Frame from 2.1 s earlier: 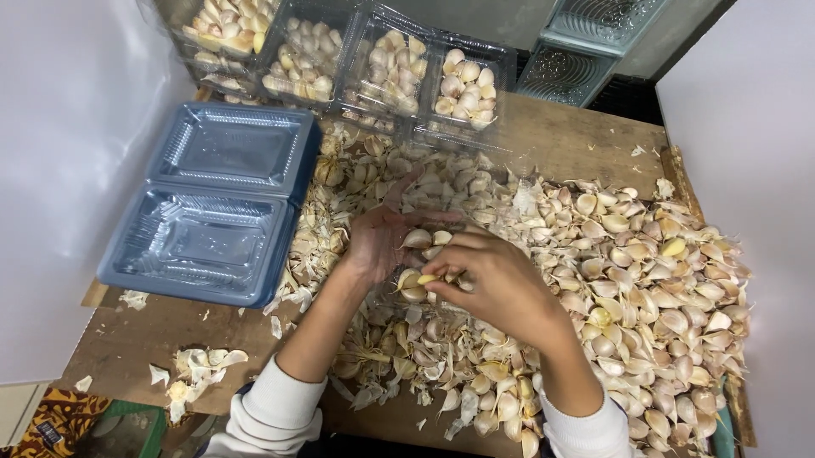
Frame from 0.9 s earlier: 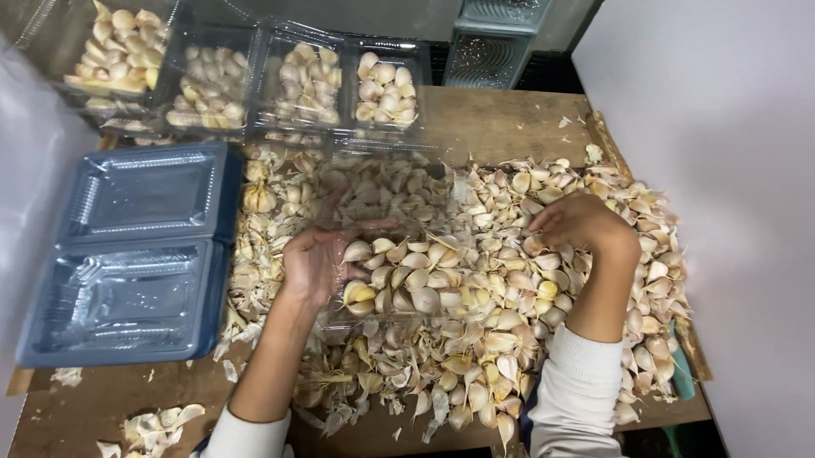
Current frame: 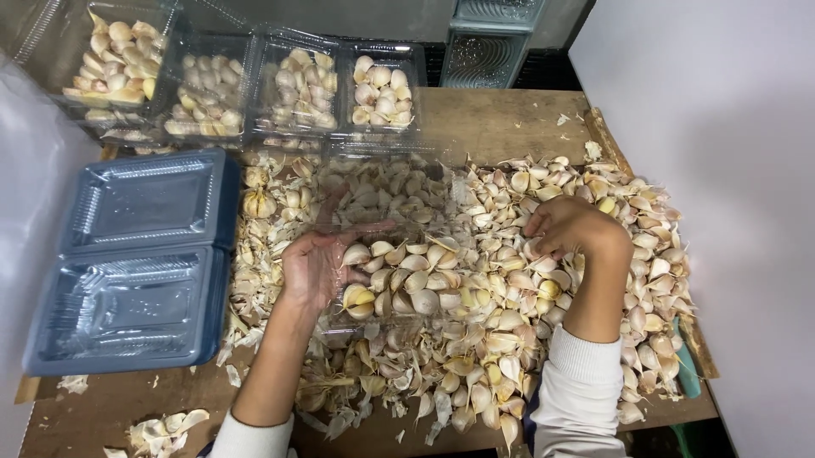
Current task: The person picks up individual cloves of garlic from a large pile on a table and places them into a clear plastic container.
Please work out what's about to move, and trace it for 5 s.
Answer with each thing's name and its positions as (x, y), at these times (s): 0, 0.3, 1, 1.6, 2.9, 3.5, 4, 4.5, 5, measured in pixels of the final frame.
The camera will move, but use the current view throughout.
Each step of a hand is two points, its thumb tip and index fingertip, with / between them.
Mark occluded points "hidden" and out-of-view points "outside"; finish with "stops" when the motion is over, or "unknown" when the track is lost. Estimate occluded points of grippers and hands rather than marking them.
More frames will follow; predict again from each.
clear plastic clamshell container: (397, 270) (396, 269) (396, 270) (381, 259) (395, 267) (394, 268) (388, 271) stops
white garlic clove: (534, 248) (533, 246) (459, 218) (341, 276) stops
pale garlic clove: hidden hidden hidden hidden hidden hidden hidden (476, 217) (445, 204)
left hand: (326, 235)/(354, 202) (328, 232)/(350, 194) (314, 218)/(349, 209) (327, 243)/(339, 181) (323, 232)/(336, 182) (325, 235)/(334, 183) (329, 242)/(340, 173) (327, 245)/(340, 174) (324, 236)/(334, 175)
right hand: (539, 256)/(532, 237) (538, 255)/(532, 240) (453, 236)/(446, 210) (340, 289)/(334, 276) (529, 205)/(517, 197) (484, 232)/(483, 225) (479, 233)/(479, 228) (479, 230)/(478, 219) (448, 220)/(433, 194)

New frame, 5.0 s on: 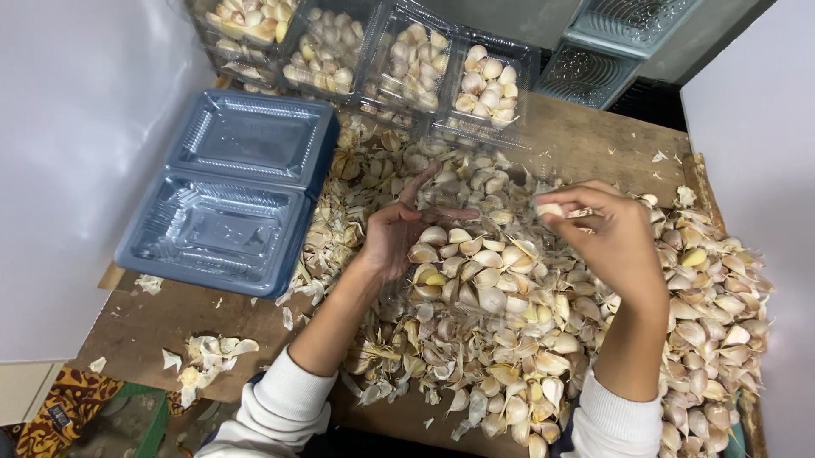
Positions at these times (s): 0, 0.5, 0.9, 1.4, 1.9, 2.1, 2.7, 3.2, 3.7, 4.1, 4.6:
clear plastic clamshell container: (469, 265) (471, 260) (465, 253) (456, 238) (465, 240) (474, 232) (496, 228) (537, 231) (627, 132) (576, 137) (552, 136)
yellowish garlic clove: (433, 276) (428, 272) (424, 268) (417, 257) (427, 261) (432, 255) (458, 257) (509, 260) hidden hidden hidden
white garlic clove: (423, 253) (418, 249) (413, 246) (404, 237) (413, 243) (415, 239) hidden hidden hidden hidden hidden
pale garlic clove: (549, 210) (409, 275) (403, 276) (396, 267) (408, 272) (413, 268) hidden hidden hidden hidden hidden
left hand: (418, 210)/(438, 155) (422, 208)/(439, 154) (403, 202)/(427, 150) (386, 195)/(407, 142) (372, 174)/(419, 165) (389, 201)/(414, 181) (413, 222)/(431, 188) (422, 205)/(456, 168) (396, 198)/(414, 181) (391, 194)/(405, 176) (392, 196)/(407, 179)
right hand: (547, 227)/(540, 198) (418, 288)/(404, 285) (558, 208)/(562, 182) (563, 223)/(525, 227) (573, 224)/(530, 227) (584, 220)/(523, 223) (557, 241)/(509, 237) (583, 217)/(552, 209) (660, 116)/(648, 121) (616, 124)/(609, 140) (571, 108)/(584, 121)

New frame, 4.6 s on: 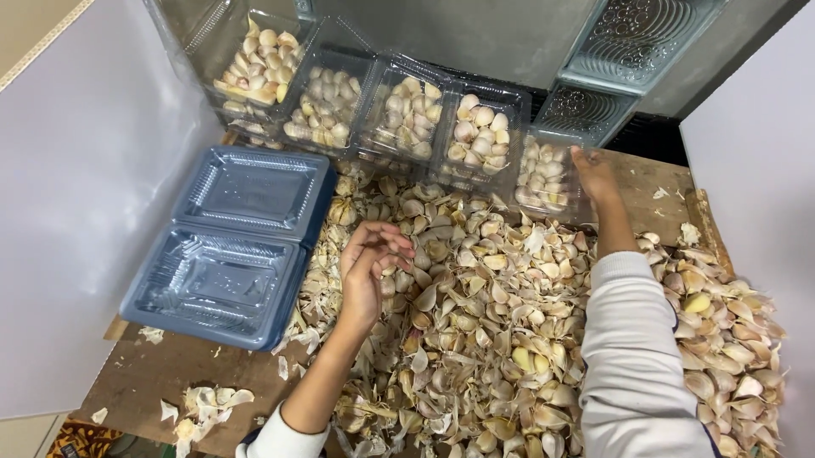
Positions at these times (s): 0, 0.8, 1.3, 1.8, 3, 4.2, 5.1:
clear plastic clamshell container: (546, 174) (528, 175) stops
clear plastic clamshell container: (232, 242) (232, 242) (232, 242) (232, 242) (232, 242) (233, 244) (435, 272)
left hand: (380, 248)/(394, 231) (382, 248)/(397, 230) (382, 249)/(397, 232) (375, 285)/(390, 273) (295, 266)/(275, 254) (296, 261)/(292, 268) (372, 278)/(382, 219)
right hand: (563, 147)/(578, 158) (547, 156)/(557, 158) (576, 142)/(574, 159) (563, 234)/(582, 209) (370, 331)/(363, 317) (321, 254)/(301, 241) (526, 271)/(506, 245)

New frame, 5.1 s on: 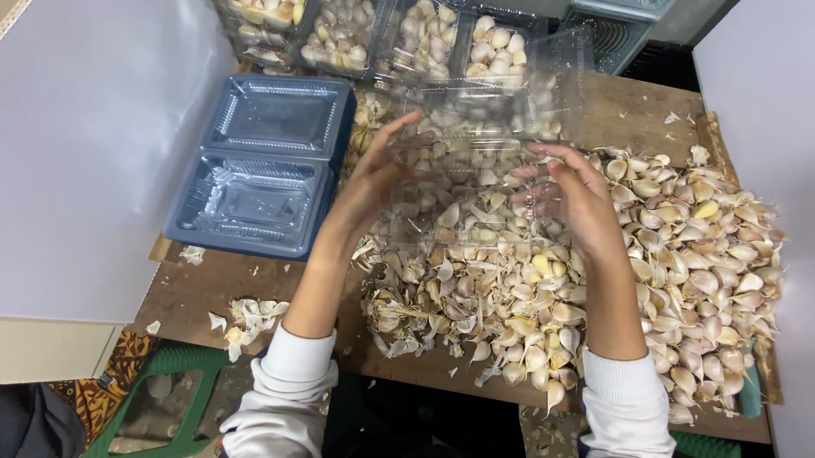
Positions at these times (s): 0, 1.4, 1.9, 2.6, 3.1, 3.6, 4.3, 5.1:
clear plastic clamshell container: (461, 178) (432, 151) (422, 144) (455, 183) (460, 185) (461, 188) (461, 188) (461, 195)
cream garlic clove: hidden (487, 235) (518, 207) (523, 194) (506, 194) (521, 203) (503, 211) hidden
left hand: (408, 173)/(417, 113) (376, 161)/(352, 104) (357, 155)/(323, 108) (410, 176)/(395, 122) (414, 181)/(403, 124) (416, 179)/(407, 128) (415, 179)/(408, 130) (424, 183)/(415, 132)
right hand: (550, 165)/(531, 144) (483, 246)/(491, 230) (529, 207)/(535, 171) (525, 211)/(529, 188) (507, 198)/(508, 192) (518, 217)/(526, 204) (514, 220)/(518, 204) (628, 249)/(601, 235)

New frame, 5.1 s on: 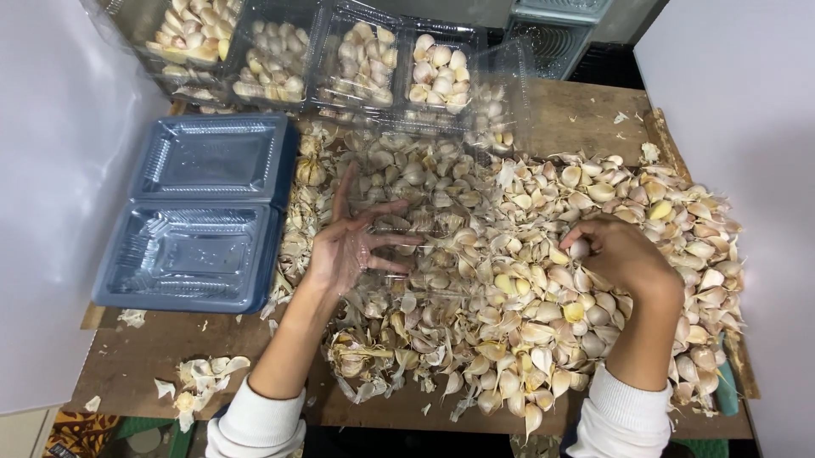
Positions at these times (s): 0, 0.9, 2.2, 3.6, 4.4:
pale garlic clove: (579, 248) (458, 249) (448, 246) (445, 245) (440, 249)
white garlic clove: hidden hidden (519, 248) (516, 216) (452, 274)
left hand: (368, 219)/(355, 165) (365, 220)/(356, 166) (350, 213)/(343, 164) (342, 202)/(337, 162) (349, 205)/(336, 159)
right hand: (588, 262)/(560, 250) (470, 267)/(473, 250) (528, 265)/(518, 254) (521, 231)/(513, 207) (480, 273)/(453, 270)

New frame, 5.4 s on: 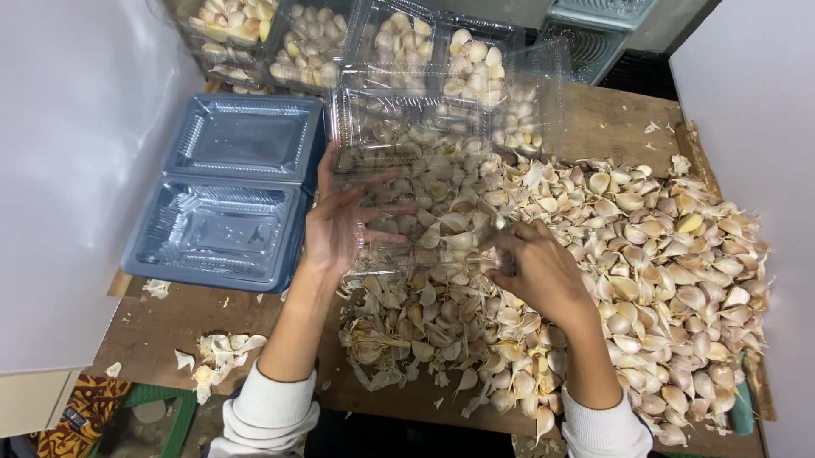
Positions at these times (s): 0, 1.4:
right hand: (492, 287)/(487, 257) (557, 230)/(558, 218)

